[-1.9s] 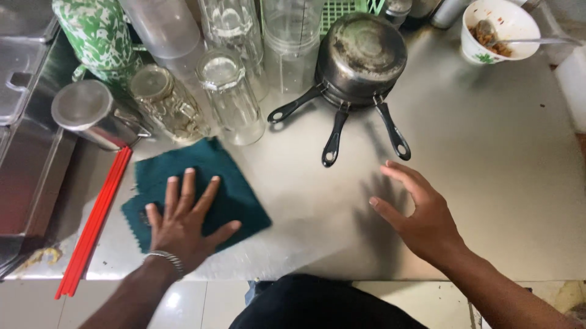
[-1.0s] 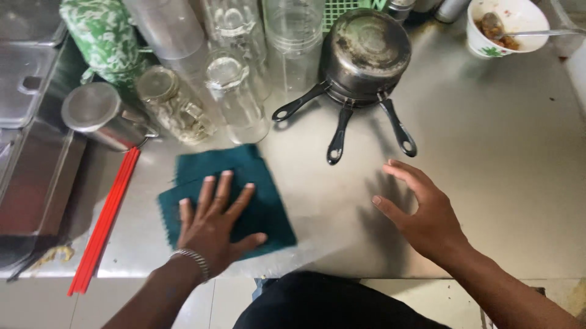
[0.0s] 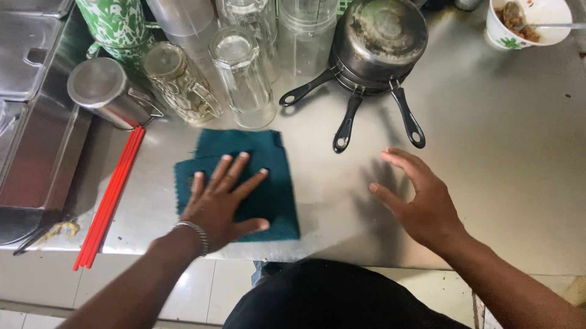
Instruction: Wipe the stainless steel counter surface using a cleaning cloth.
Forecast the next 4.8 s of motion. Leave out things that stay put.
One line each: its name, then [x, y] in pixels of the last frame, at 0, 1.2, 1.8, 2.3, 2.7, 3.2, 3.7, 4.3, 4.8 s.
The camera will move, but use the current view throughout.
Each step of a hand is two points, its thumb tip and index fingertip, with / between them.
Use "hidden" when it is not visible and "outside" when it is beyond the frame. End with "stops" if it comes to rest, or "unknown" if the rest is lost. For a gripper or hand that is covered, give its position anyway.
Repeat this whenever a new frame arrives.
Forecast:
dark teal cleaning cloth: [238, 186] [178, 189] [208, 184] [186, 182] [215, 185] [198, 183] [229, 182] [162, 182] [243, 183]
left hand: [268, 231]/[269, 174] [210, 227]/[206, 171] [251, 211]/[224, 164] [223, 219]/[211, 165] [259, 217]/[232, 162] [231, 223]/[225, 167] [271, 211]/[250, 161] [206, 210]/[184, 159] [279, 221]/[265, 166]

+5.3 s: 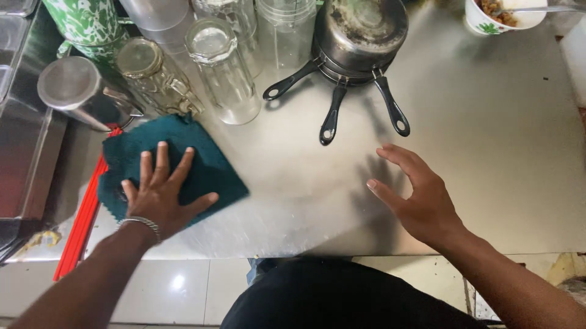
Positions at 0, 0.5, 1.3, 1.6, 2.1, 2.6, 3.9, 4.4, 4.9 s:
dark teal cleaning cloth: [170, 171] [227, 181] [210, 186] [226, 191] [185, 173] [183, 177] [185, 173] [201, 171] [194, 161]
left hand: [215, 201]/[190, 149] [265, 218]/[251, 160] [253, 221]/[233, 163] [262, 229]/[252, 170] [234, 203]/[204, 147] [223, 211]/[203, 153] [233, 202]/[206, 148] [245, 204]/[224, 146] [242, 187]/[215, 134]
right hand: [373, 185]/[380, 152] [367, 187]/[374, 156] [367, 181]/[375, 147] [360, 183]/[368, 149] [367, 182]/[375, 147] [375, 171]/[385, 135] [358, 176]/[366, 141] [351, 174]/[357, 141] [360, 185]/[365, 151]

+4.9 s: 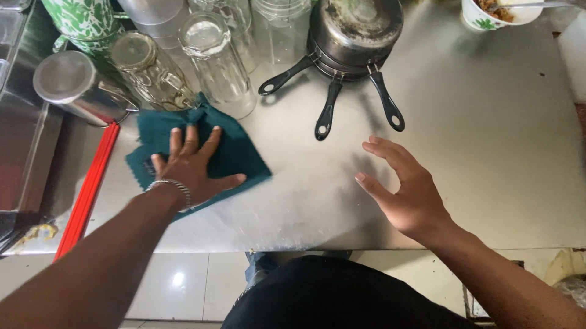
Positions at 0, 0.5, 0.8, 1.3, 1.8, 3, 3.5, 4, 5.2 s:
dark teal cleaning cloth: [196, 157] [229, 173] [160, 172] [220, 174] [259, 172] [184, 187] [267, 186] [257, 178] [375, 196]
left hand: [243, 184]/[217, 131] [263, 217]/[253, 156] [204, 208]/[179, 147] [264, 208]/[236, 149] [298, 218]/[285, 154] [227, 211]/[207, 158] [304, 218]/[295, 165] [295, 211]/[283, 158] [187, 205]/[186, 171]
right hand: [360, 181]/[365, 148] [365, 175]/[370, 143] [377, 170]/[384, 137] [374, 172]/[382, 140] [386, 170]/[392, 138] [386, 168]/[394, 137] [375, 170]/[379, 138] [381, 167]/[387, 136] [373, 221]/[362, 181]

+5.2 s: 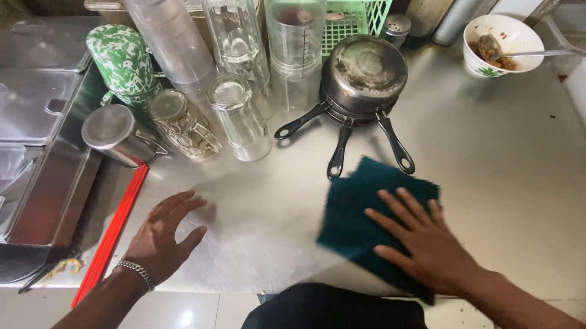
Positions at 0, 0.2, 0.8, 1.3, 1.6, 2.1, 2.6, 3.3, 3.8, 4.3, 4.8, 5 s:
dark teal cleaning cloth: [380, 224] [427, 211] [391, 228] [451, 211] [375, 225] [418, 221] [339, 234] [379, 226] [445, 208] [367, 228] [421, 211] [360, 223]
left hand: [202, 233]/[202, 202] [201, 236]/[202, 203] [216, 237]/[219, 204] [223, 235]/[224, 204] [225, 241]/[225, 202] [230, 246]/[227, 201] stops
right hand: [378, 250]/[367, 209] [419, 231]/[416, 193] [384, 264]/[376, 217] [423, 230]/[441, 188] [363, 261]/[358, 214] [397, 245]/[405, 200] [341, 274]/[322, 231] [364, 255]/[366, 207] [425, 227]/[436, 189] [360, 260]/[355, 217] [396, 230]/[411, 189] [347, 256]/[347, 209]

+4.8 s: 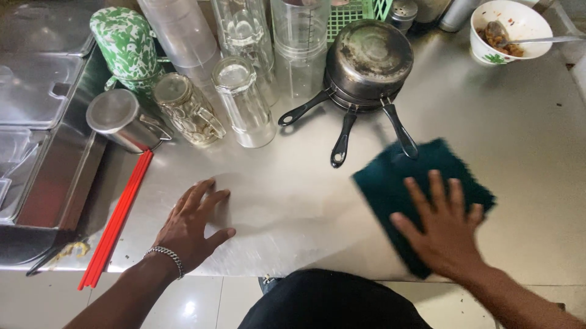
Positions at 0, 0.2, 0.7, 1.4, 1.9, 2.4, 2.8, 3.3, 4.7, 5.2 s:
dark teal cleaning cloth: [423, 201] [361, 212] [463, 189] [411, 196] [430, 191] [361, 214] [484, 177] [367, 218] [458, 191] [374, 203]
right hand: [397, 220]/[412, 179] [348, 244]/[348, 199] [427, 202]/[450, 171] [396, 222]/[398, 181] [408, 213]/[416, 174] [359, 254]/[343, 213] [459, 199]/[474, 165] [362, 257]/[354, 216] [432, 211]/[445, 174] [364, 239]/[358, 196]

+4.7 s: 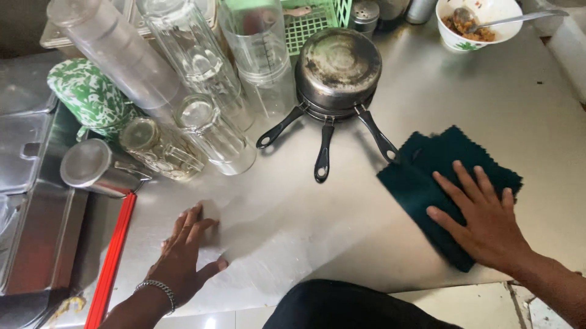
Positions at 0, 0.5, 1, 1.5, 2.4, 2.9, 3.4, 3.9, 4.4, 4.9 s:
dark teal cleaning cloth: [450, 192] [365, 219] [457, 189] [384, 220] [371, 213] [469, 167] [410, 191] [406, 197] [417, 185] [434, 204]
right hand: [427, 216]/[435, 176] [359, 258]/[348, 213] [431, 207]/[445, 171] [381, 258]/[367, 220] [363, 241]/[359, 198] [444, 192]/[452, 157] [389, 217]/[398, 175] [404, 232]/[394, 193] [393, 216]/[401, 171] [425, 236]/[419, 197]

